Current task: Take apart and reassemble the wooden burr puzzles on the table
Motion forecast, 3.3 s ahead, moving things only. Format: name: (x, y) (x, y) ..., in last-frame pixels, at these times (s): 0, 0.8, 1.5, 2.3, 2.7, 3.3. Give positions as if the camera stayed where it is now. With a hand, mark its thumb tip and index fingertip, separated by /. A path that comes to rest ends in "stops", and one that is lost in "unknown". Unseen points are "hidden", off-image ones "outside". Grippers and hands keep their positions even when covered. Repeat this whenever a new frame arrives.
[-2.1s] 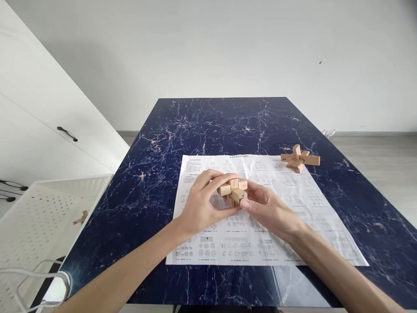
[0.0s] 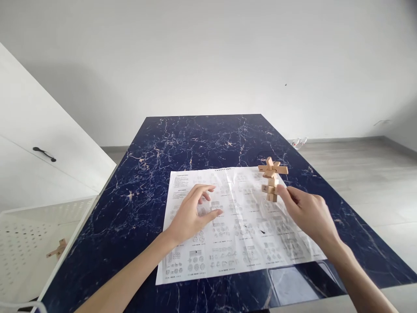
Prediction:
left hand: (222, 211)/(217, 189) (178, 251)/(178, 239) (172, 255)/(172, 245) (169, 266)/(171, 254) (169, 265)/(172, 252) (173, 233)/(176, 223)
right hand: (277, 187)/(294, 208) (262, 232)/(277, 254) (262, 237)/(278, 256) (266, 241)/(277, 256) (264, 239)/(275, 256) (292, 191)/(296, 204)

